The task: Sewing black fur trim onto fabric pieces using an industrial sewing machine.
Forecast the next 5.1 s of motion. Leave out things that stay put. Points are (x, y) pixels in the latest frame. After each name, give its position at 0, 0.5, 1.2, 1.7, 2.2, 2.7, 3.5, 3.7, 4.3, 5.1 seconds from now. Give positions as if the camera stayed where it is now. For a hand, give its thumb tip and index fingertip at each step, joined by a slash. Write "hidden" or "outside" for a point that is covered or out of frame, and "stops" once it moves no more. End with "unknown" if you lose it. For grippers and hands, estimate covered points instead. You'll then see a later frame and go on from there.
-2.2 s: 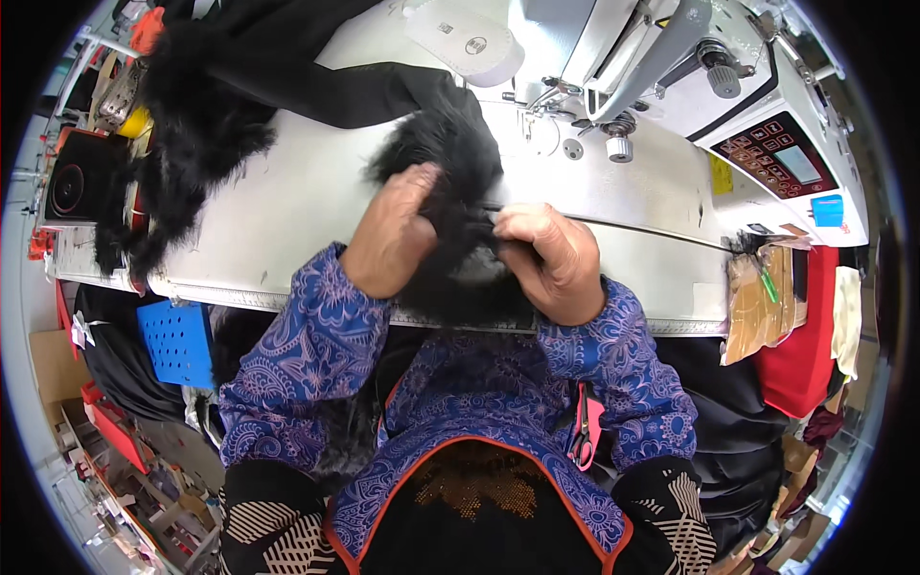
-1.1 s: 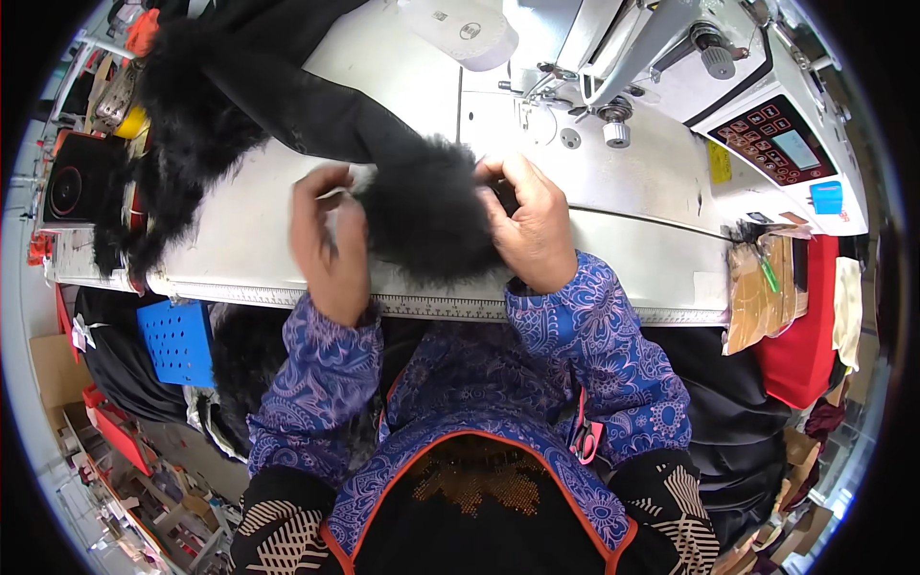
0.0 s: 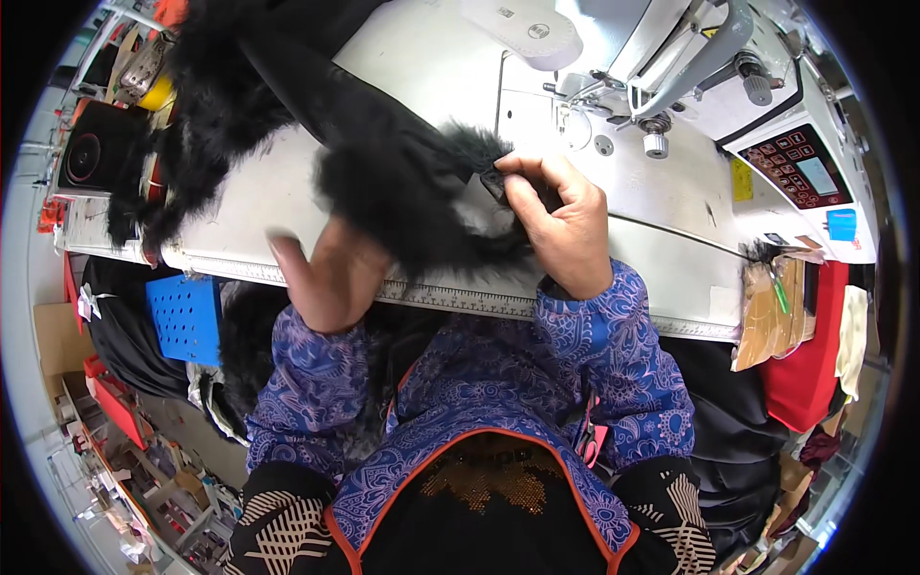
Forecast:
black fabric sleeve with fur trim: (410, 194) (434, 206) (421, 159) (433, 165) (456, 184) (464, 190) (483, 140) (517, 138) (560, 149) (549, 146)
left hand: (263, 228)/(378, 164) (417, 247)/(422, 211) (352, 192)/(364, 169) (447, 104)/(452, 104) (468, 186)/(470, 144) (371, 132)/(396, 99) (471, 163)/(485, 137) (499, 144)/(516, 121) (539, 165)/(557, 139) (513, 184)/(536, 174)
right hand: (511, 181)/(503, 168) (510, 203)/(503, 186) (497, 224)/(480, 190) (485, 243)/(477, 219) (501, 194)/(494, 165) (541, 214)/(534, 193) (513, 208)/(502, 173) (543, 196)/(537, 170) (569, 176)/(571, 150) (571, 196)/(566, 173)

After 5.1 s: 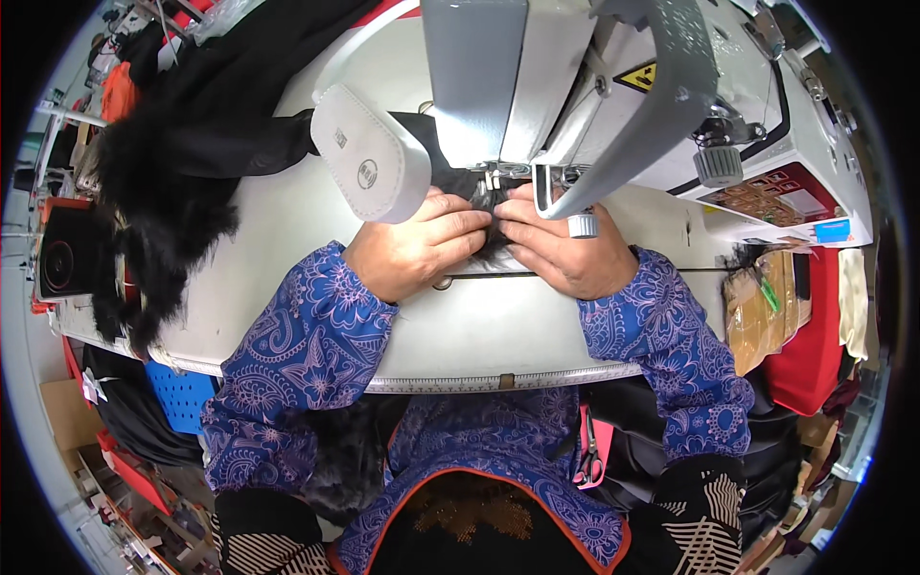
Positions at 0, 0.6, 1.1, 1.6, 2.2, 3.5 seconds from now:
left hand: (455, 250)/(477, 236) (454, 242)/(471, 223) (461, 228)/(476, 204) (459, 223)/(478, 197) (460, 211)/(477, 191) (475, 186)/(464, 169)
right hand: (519, 250)/(508, 229) (517, 243)/(508, 222) (517, 226)/(509, 202) (516, 223)/(513, 199) (515, 220)/(509, 194) (520, 224)/(536, 189)

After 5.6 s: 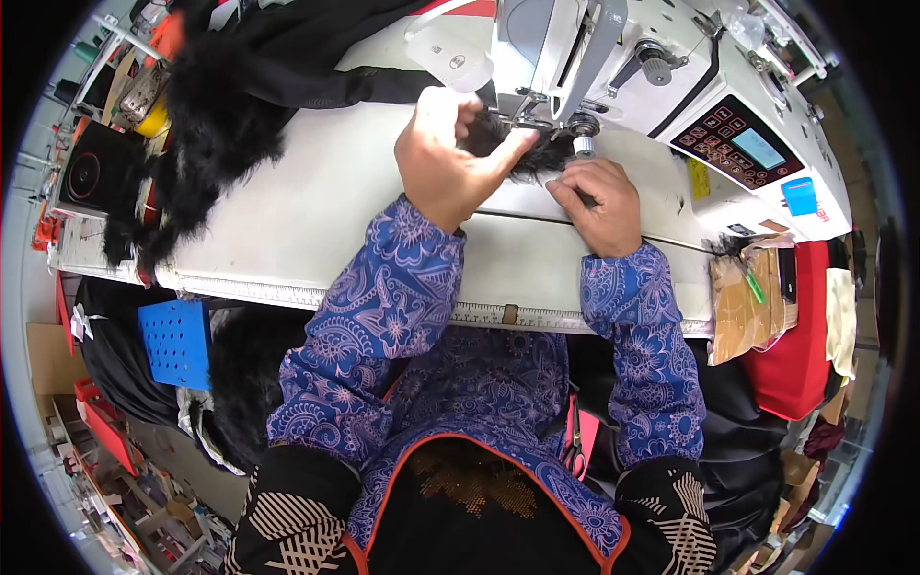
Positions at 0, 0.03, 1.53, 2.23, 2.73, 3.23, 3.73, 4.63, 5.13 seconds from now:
length of black thread: hidden hidden (491, 189) (521, 183) (522, 191) (515, 190) (515, 185) (523, 165) (489, 242)
left hand: (521, 123)/(479, 111) (523, 120)/(483, 107) (489, 220)/(483, 220) (522, 123)/(521, 134) (535, 131)/(531, 143) (515, 129)/(513, 139) (518, 128)/(512, 135) (530, 140)/(496, 147) (494, 211)/(502, 180)
right hand: (549, 187)/(567, 189) (549, 187)/(567, 189) (526, 178)/(514, 145) (518, 223)/(526, 224) (518, 223)/(525, 225) (519, 223)/(525, 223) (519, 222)/(524, 221) (528, 179)/(525, 178) (498, 263)/(493, 255)

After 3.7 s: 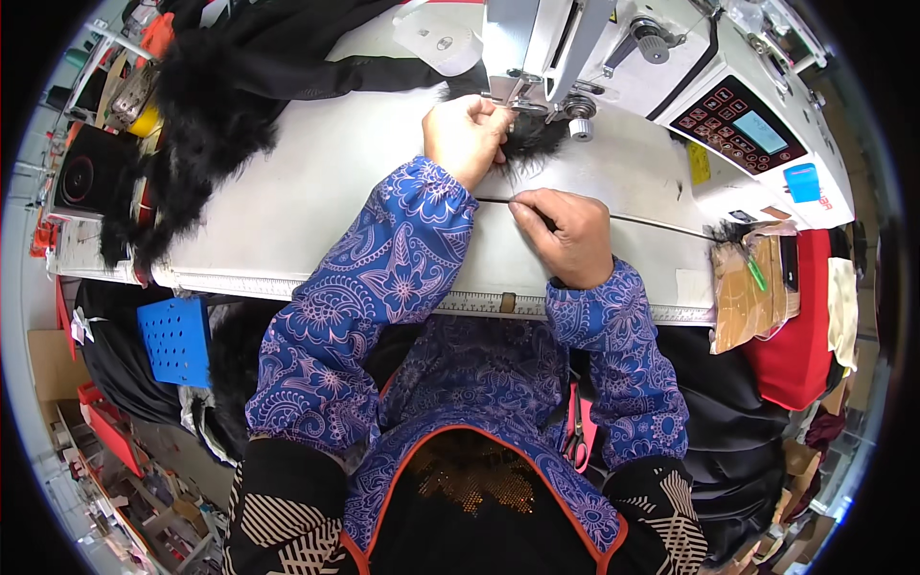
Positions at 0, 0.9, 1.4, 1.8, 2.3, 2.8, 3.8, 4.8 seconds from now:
green thread snips: (755, 272) (755, 272) (755, 272) (755, 272) (722, 249) (566, 229) (627, 265) (751, 291)
length of black thread: (510, 170) (518, 149) (485, 229) (588, 251) (589, 245) (538, 237) (576, 271) (576, 271)
left hand: (512, 112)/(506, 120) (525, 124)/(491, 132) (489, 197)/(497, 164) (493, 223)/(506, 216) (505, 211)/(517, 206) (505, 215)/(520, 208) (517, 214)/(526, 207) (494, 139)/(497, 132)
right hand: (515, 208)/(520, 206) (524, 164)/(521, 163) (495, 250)/(490, 241) (660, 260)/(670, 249) (722, 259)/(729, 244) (550, 245)/(579, 232) (606, 276)/(629, 270) (776, 276)/(791, 273)

